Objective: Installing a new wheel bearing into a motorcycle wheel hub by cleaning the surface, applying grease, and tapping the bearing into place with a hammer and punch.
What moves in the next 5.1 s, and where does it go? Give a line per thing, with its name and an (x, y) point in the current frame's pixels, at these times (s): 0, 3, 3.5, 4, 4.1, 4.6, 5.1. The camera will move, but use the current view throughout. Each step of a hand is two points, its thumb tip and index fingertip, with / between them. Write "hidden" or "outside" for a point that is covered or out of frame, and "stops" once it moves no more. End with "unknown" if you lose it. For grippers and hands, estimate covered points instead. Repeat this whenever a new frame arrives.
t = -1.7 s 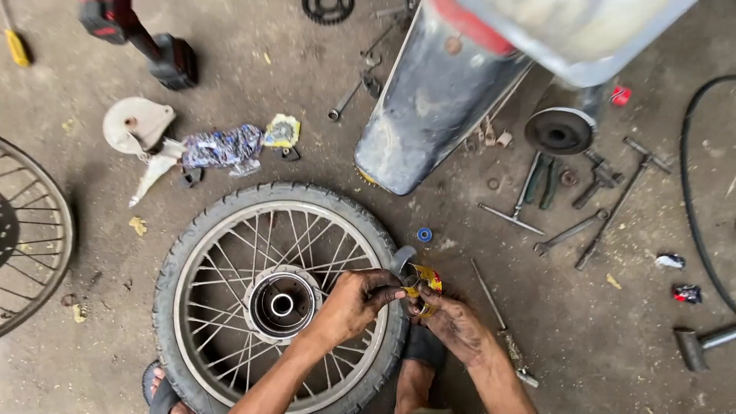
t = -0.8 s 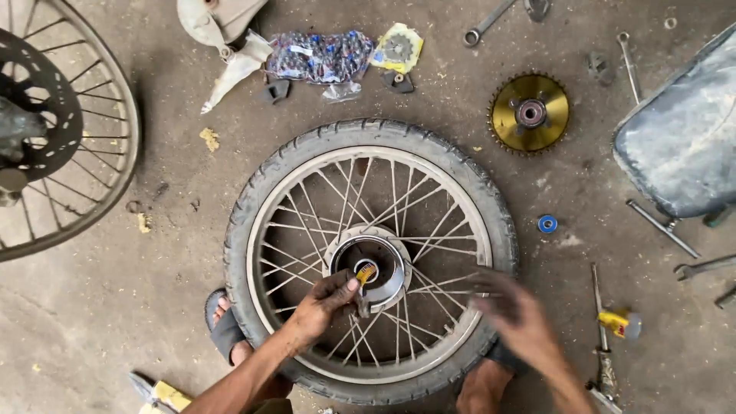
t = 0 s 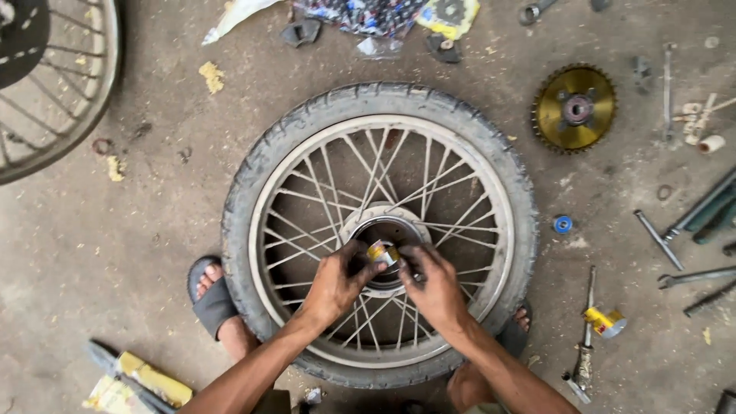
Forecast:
right hand: (402, 265)/(400, 252) (621, 371)/(626, 368) (612, 317)/(592, 282) (603, 399)/(592, 352) (552, 361)/(545, 334) (572, 188)/(593, 179) (612, 198)/(634, 195)

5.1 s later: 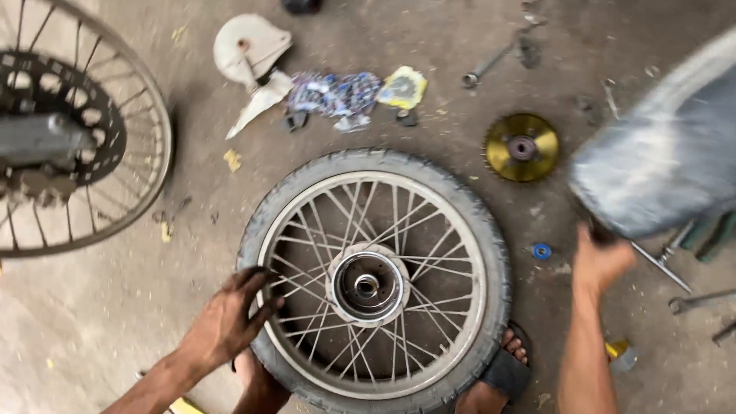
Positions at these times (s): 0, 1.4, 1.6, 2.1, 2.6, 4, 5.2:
yellow metal can strip: (367, 284) (352, 285) (226, 279) (221, 308) (223, 309) stops
dark metal spacer tube: hidden (437, 294) (466, 322) (390, 309) (384, 291) stops
left hand: (283, 299)/(276, 272) (301, 314)/(324, 303) (236, 305)/(235, 300) (231, 326)/(228, 324) (232, 329)/(229, 324) (234, 327)/(232, 324) (235, 326)/(235, 323)
right hand: (581, 221)/(601, 217) (444, 315)/(452, 297) (474, 338)/(479, 319) (415, 331)/(386, 294) (388, 302)/(386, 288) (397, 297)/(383, 284) (394, 298)/(404, 306)

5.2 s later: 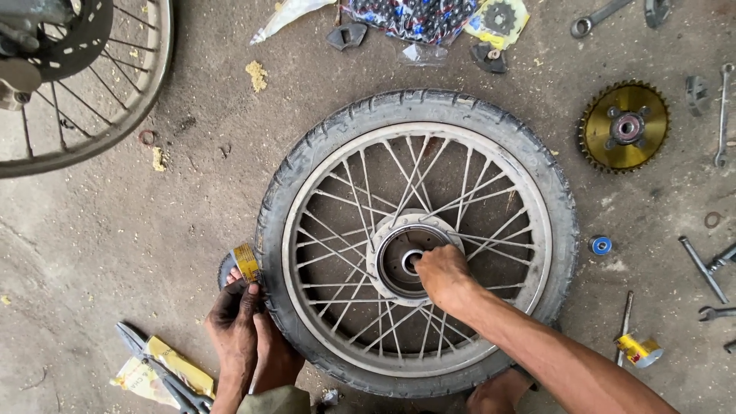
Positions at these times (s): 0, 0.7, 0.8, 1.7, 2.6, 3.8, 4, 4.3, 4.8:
yellow metal can strip: (244, 261) (243, 263) (243, 265) (353, 286) (318, 279) (315, 274) stops
left hand: (255, 288)/(253, 282) (253, 290)/(251, 286) (253, 289)/(250, 284) (335, 309)/(341, 296) (303, 309)/(307, 296) stops
right hand: (434, 273)/(444, 283) (437, 280)/(438, 285) (432, 277)/(431, 282) (458, 301)/(420, 262) (433, 279)/(419, 266) (444, 278)/(421, 267) (447, 277)/(420, 268) (454, 280)/(416, 261) (443, 292)/(426, 274)

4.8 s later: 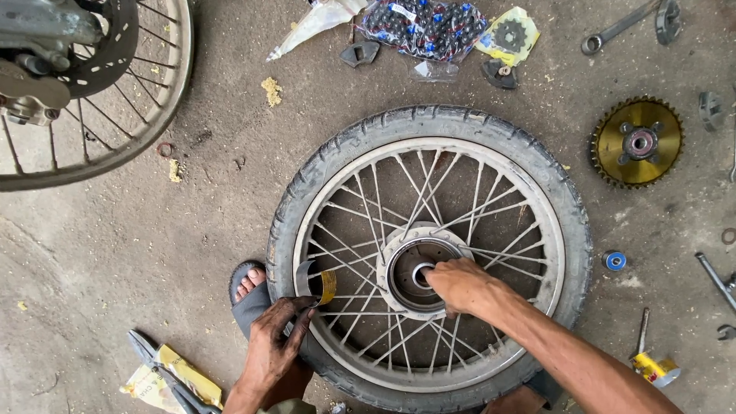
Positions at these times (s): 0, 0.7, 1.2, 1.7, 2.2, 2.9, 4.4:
yellow metal can strip: (321, 285) (314, 285) (314, 279) (319, 273) (307, 276) (306, 276) (395, 363)
left hand: (312, 315)/(313, 302) (307, 315)/(309, 302) (307, 309)/(309, 298) (313, 304)/(313, 293) (304, 307)/(303, 295) (303, 307)/(302, 293) (383, 382)/(392, 352)
right hand: (451, 304)/(434, 285) (458, 290)/(438, 275) (584, 327)/(587, 294) (440, 276)/(431, 283) (446, 278)/(443, 285) (436, 277)/(431, 266) (476, 328)/(478, 294)

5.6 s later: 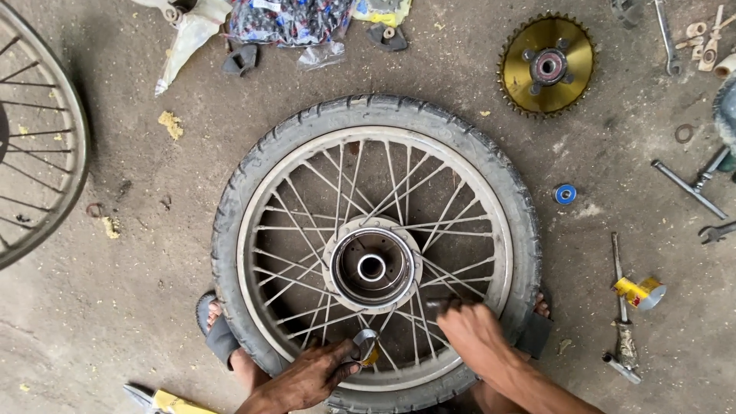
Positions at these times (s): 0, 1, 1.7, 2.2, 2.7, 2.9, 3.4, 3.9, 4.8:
yellow metal can strip: (367, 347) (359, 273) (368, 252) (380, 262) (380, 265) (383, 272) (378, 271) (377, 265) (376, 265)
dark metal spacer tube: (438, 304) (547, 252) hidden hidden hidden hidden hidden (549, 268) (373, 286)
left hand: (359, 369)/(367, 339) (344, 304)/(356, 287) (361, 287)/(357, 275) (363, 282)/(362, 270) (362, 279)/(370, 266) (361, 276)/(371, 267) (356, 285)/(373, 260) (354, 279)/(365, 273) (359, 291)/(366, 280)
right hand: (454, 320)/(453, 312) (407, 294)/(407, 267) (388, 284)/(375, 275) (383, 279)/(374, 271) (391, 297)/(384, 284) (396, 307)/(389, 291) (564, 276)/(559, 235) (546, 273)/(572, 270) (398, 290)/(396, 283)

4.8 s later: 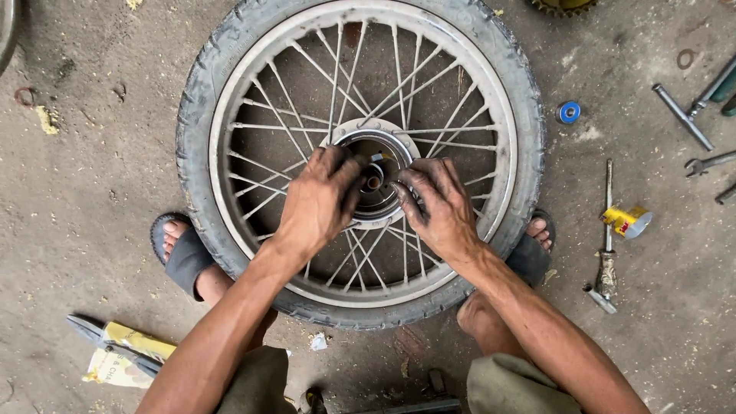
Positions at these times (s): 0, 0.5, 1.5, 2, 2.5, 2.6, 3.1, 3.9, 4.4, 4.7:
yellow metal can strip: (377, 161) (368, 162) (375, 178) (373, 183) (358, 162) (371, 166) stops
left hand: (357, 189)/(365, 179) (344, 216)/(348, 206) (345, 197)/(337, 172) (359, 173)/(357, 165) (365, 175)/(344, 153) (366, 175)/(359, 161) (369, 180)/(371, 178) (353, 185)/(368, 180) (361, 197)/(362, 193) (365, 197)/(364, 186)
right hand: (401, 189)/(400, 180) (404, 193)/(404, 182) (378, 203)/(382, 181) (388, 168)/(388, 162) (387, 184)/(381, 179) (387, 190)/(378, 184) (388, 187)/(383, 182) (393, 178)/(385, 168) (386, 179)/(383, 169) (407, 168)/(412, 152)

